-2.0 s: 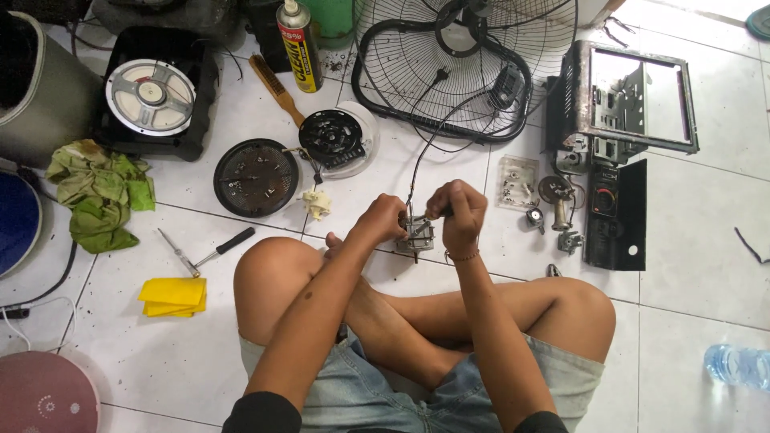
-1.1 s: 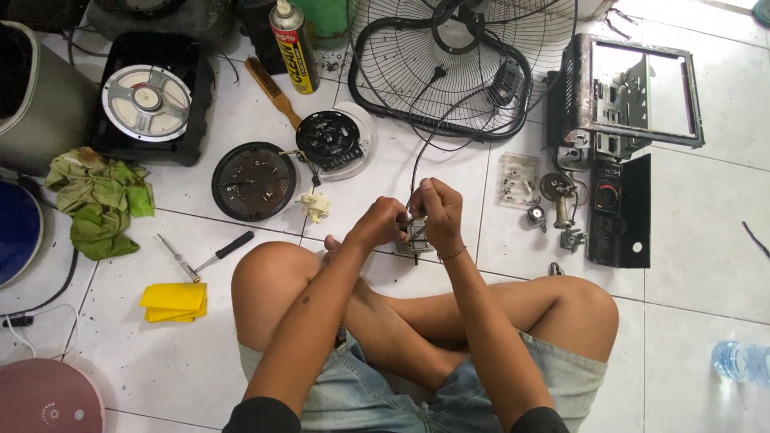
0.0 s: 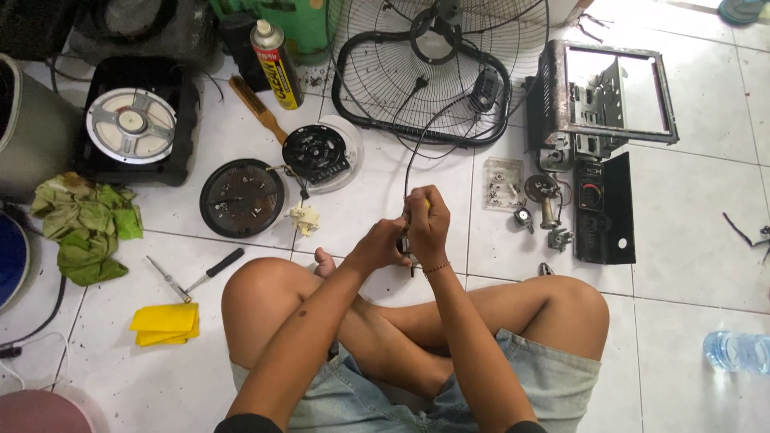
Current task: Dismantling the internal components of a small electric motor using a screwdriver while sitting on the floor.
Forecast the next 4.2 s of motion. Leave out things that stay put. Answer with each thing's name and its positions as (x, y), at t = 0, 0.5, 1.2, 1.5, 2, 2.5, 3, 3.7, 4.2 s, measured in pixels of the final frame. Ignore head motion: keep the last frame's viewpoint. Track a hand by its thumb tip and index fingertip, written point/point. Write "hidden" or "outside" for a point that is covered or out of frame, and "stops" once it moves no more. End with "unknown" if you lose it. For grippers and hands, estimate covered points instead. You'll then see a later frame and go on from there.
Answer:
yellow and black screwdriver: (417, 209) (426, 218) (414, 220) (423, 222) (426, 214) (434, 217) stops
small metal electric motor: (407, 247) (417, 246) (411, 247) (417, 248) (419, 249) stops
right hand: (417, 191)/(406, 203) (438, 192)/(427, 211) (427, 201)/(410, 226) (415, 205)/(415, 220) (446, 200)/(433, 193) (446, 204)/(443, 199) (450, 206)/(447, 200) (471, 198)/(450, 191) (450, 202)/(450, 198)

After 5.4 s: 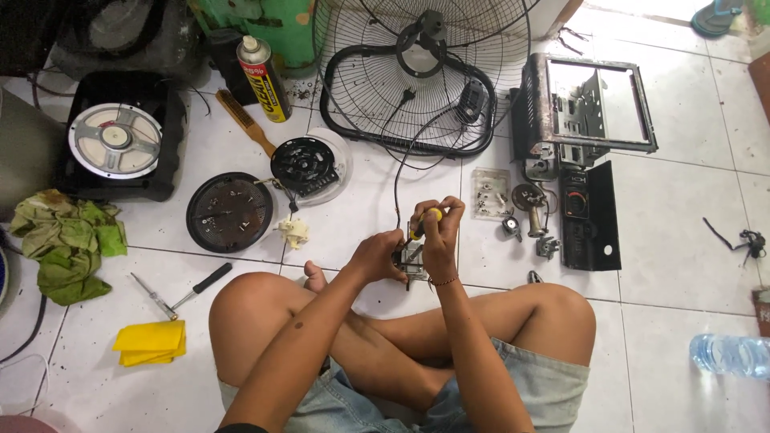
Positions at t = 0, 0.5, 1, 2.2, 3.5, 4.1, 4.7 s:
right hand: (434, 209)/(440, 204) (434, 207)/(426, 205) (446, 205)/(419, 207) (438, 205)/(418, 199) (428, 209)/(426, 203) (440, 203)/(419, 198) (443, 203)/(419, 201)

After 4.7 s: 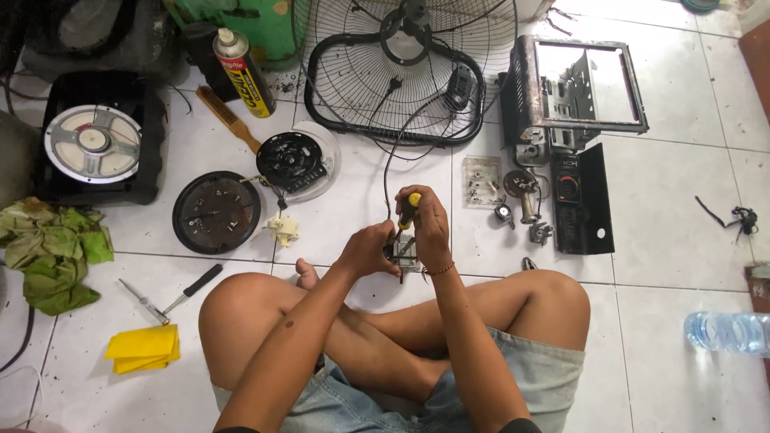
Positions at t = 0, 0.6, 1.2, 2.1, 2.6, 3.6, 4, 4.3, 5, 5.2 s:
right hand: (431, 194)/(407, 194) (426, 197)/(415, 195) (432, 193)/(411, 192) (422, 201)/(416, 198) (429, 193)/(405, 198) (415, 203)/(406, 202) (411, 201)/(402, 198) (413, 206)/(412, 200) (428, 197)/(411, 194) (417, 198)/(413, 196)

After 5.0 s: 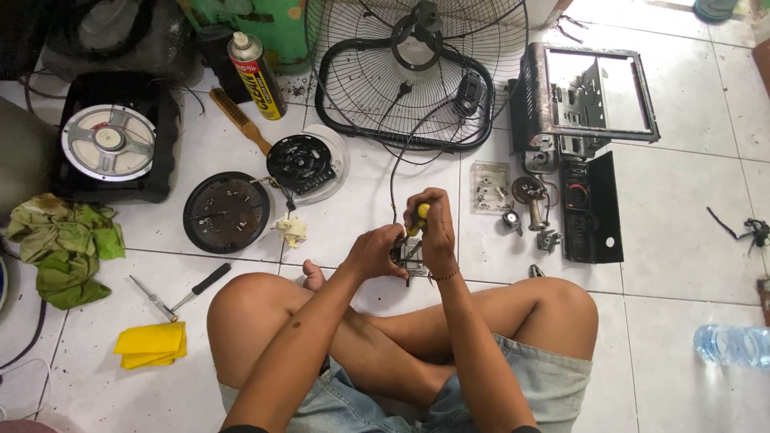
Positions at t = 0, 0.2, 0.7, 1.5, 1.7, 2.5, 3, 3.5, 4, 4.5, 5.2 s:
left hand: (403, 280)/(400, 242) (404, 279)/(400, 241) (405, 280)/(400, 243) (405, 281)/(399, 243) (405, 281)/(400, 243) (405, 281)/(401, 241) (405, 281)/(403, 242) (402, 280)/(400, 242) (394, 255)/(404, 247) (401, 255)/(402, 247) (402, 251)/(398, 253)

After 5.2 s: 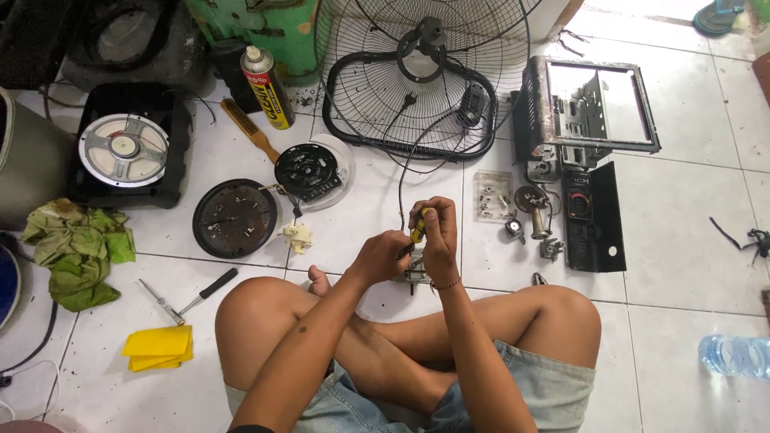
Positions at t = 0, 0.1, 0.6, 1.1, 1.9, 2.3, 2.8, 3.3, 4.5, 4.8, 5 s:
yellow and black screwdriver: (420, 226) (417, 227) (419, 226) (417, 225) (418, 224) (415, 225) (412, 225) (414, 224) (415, 223) (411, 221) (435, 213)
right hand: (433, 209)/(425, 204) (431, 209)/(423, 206) (436, 208)/(416, 209) (432, 212)/(427, 203) (426, 212)/(428, 206) (428, 210)/(426, 205) (427, 208)/(416, 202) (435, 210)/(411, 203) (427, 211)/(419, 202) (422, 210)/(410, 201) (457, 193)/(443, 187)

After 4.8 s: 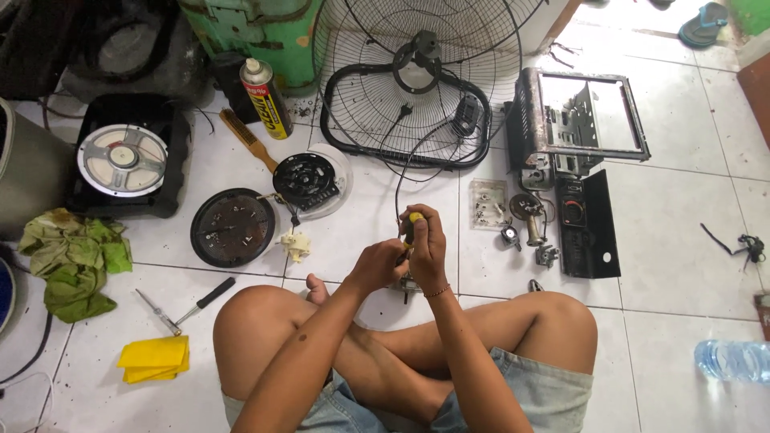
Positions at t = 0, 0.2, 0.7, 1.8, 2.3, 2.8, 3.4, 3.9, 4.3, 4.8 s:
yellow and black screwdriver: (410, 230) (433, 222) (495, 259) (476, 260) (476, 266) (464, 284) (454, 284) (453, 282) (434, 286) (429, 271)
left hand: (404, 261)/(395, 266) (404, 262)/(402, 263) (401, 249)/(407, 243) (227, 223)/(224, 223) (385, 284)/(389, 259) (407, 299)/(419, 260) (406, 294)/(417, 257) (408, 293)/(417, 255) (407, 294)/(414, 248) (407, 296)/(402, 261)
right hand: (421, 219)/(408, 211) (455, 202)/(441, 197) (529, 231)/(513, 226) (495, 229)/(483, 228) (462, 267)/(474, 257) (473, 281)/(483, 268) (465, 283)/(473, 269) (461, 282)/(470, 267) (424, 286)/(434, 272) (428, 261)/(419, 267)

